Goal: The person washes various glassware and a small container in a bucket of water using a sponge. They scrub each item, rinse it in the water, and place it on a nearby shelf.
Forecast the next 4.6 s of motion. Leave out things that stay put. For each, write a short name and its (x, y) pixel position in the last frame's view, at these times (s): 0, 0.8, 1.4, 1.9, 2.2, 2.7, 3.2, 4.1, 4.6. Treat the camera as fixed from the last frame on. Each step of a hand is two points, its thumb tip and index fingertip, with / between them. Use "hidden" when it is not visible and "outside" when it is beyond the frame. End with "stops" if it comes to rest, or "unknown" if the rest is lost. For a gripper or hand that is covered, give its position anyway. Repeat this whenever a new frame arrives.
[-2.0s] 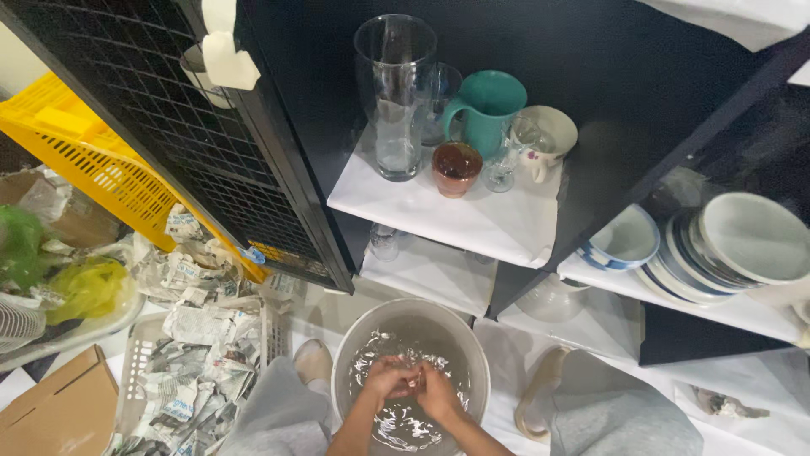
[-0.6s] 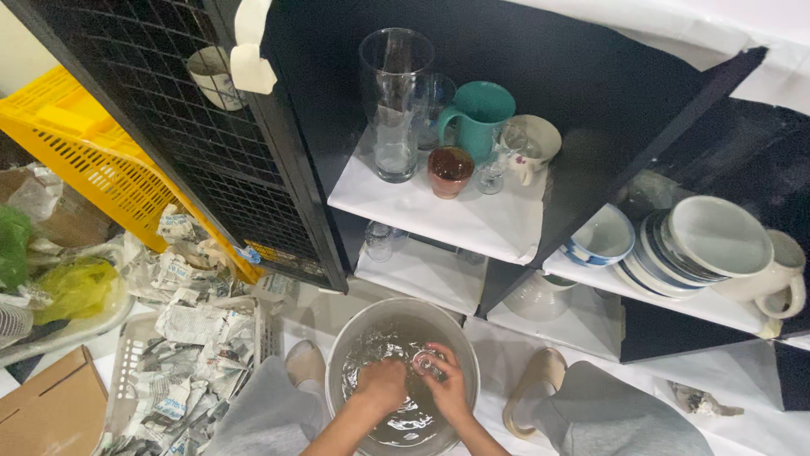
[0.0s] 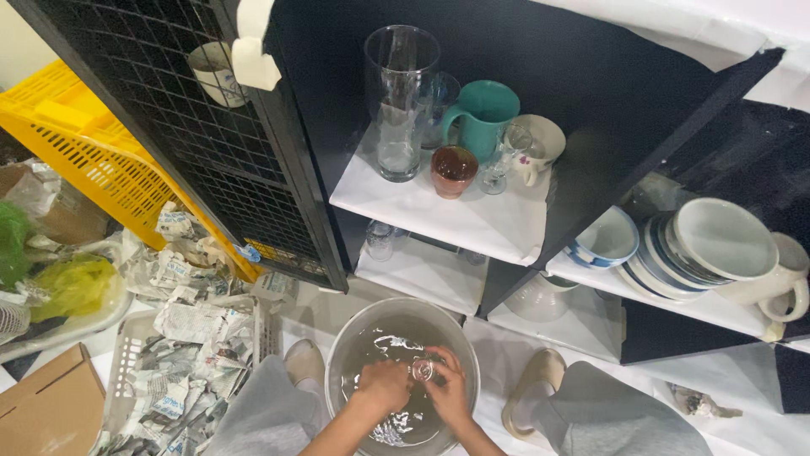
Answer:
small clear stemmed glass: (423, 371) (429, 365) (428, 363) (428, 356) (430, 345) (443, 317) (449, 292) (459, 274) (466, 270)
left hand: (408, 387)/(400, 380) (403, 380)/(404, 372) (403, 398)/(399, 374) (397, 393)/(399, 380) (396, 398)/(396, 382) (408, 343)/(395, 314) (408, 351)/(398, 325) (414, 359)/(402, 337) (416, 364)/(403, 345)
right hand: (420, 378)/(418, 363) (425, 372)/(426, 359) (424, 371)/(425, 357) (420, 365)/(419, 354) (419, 349)/(420, 341) (433, 323)/(434, 310) (424, 311)/(438, 285) (413, 304)/(452, 279) (425, 287)/(457, 271)

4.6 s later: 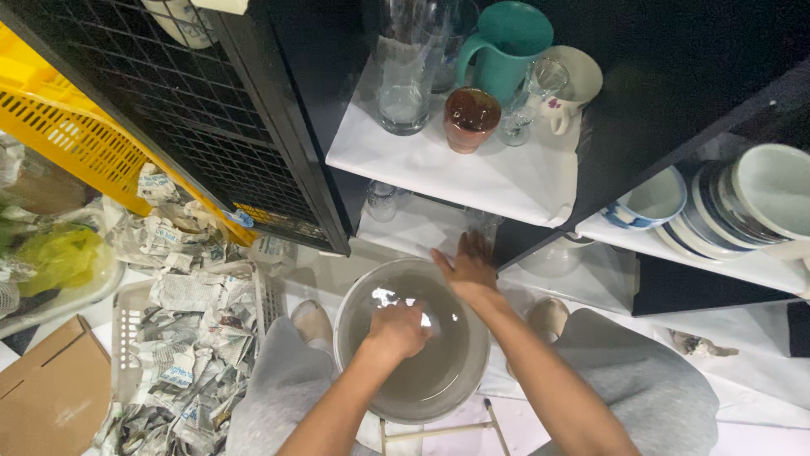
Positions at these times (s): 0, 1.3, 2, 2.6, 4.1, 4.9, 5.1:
clear stemmed cordial glass: (530, 105) (546, 130) (411, 316) (417, 354) (419, 350) (426, 338) (413, 343)
left hand: (430, 336)/(414, 316) (430, 340)/(414, 316) (418, 329)/(404, 301) (422, 341)/(425, 344) (424, 356)/(424, 352) (406, 332)/(411, 324) (405, 325)/(406, 331)
right hand: (435, 253)/(468, 234) (483, 166)/(518, 118) (425, 326)/(424, 315) (419, 357)/(420, 337) (417, 337)/(427, 336) (430, 324)/(439, 330) (423, 335)/(424, 334)

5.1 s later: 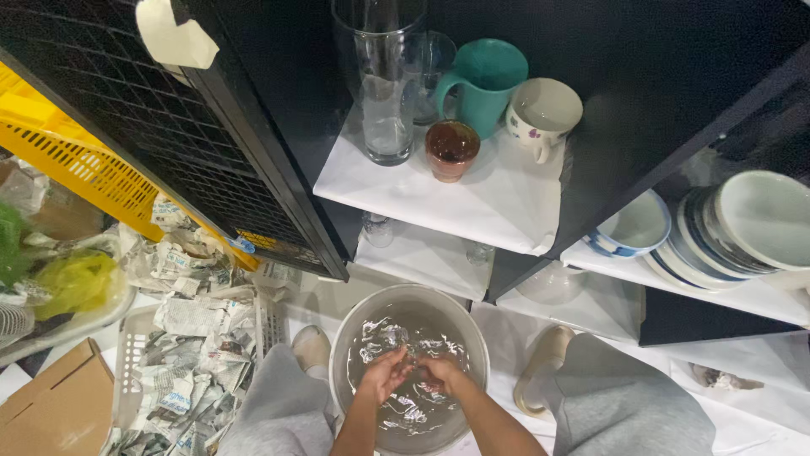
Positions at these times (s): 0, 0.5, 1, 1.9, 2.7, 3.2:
clear stemmed cordial glass: (413, 365) (420, 376) (417, 378) (423, 382) (423, 376) (414, 357)
left hand: (403, 347)/(404, 353) (424, 377)/(426, 383) (427, 385)/(418, 376) (432, 391)/(421, 390) (423, 390)/(426, 379) (417, 360)/(414, 343)
right hand: (422, 357)/(424, 356) (417, 362)/(418, 360) (414, 366)/(413, 378) (417, 369)/(415, 386) (417, 362)/(430, 365) (416, 344)/(422, 340)

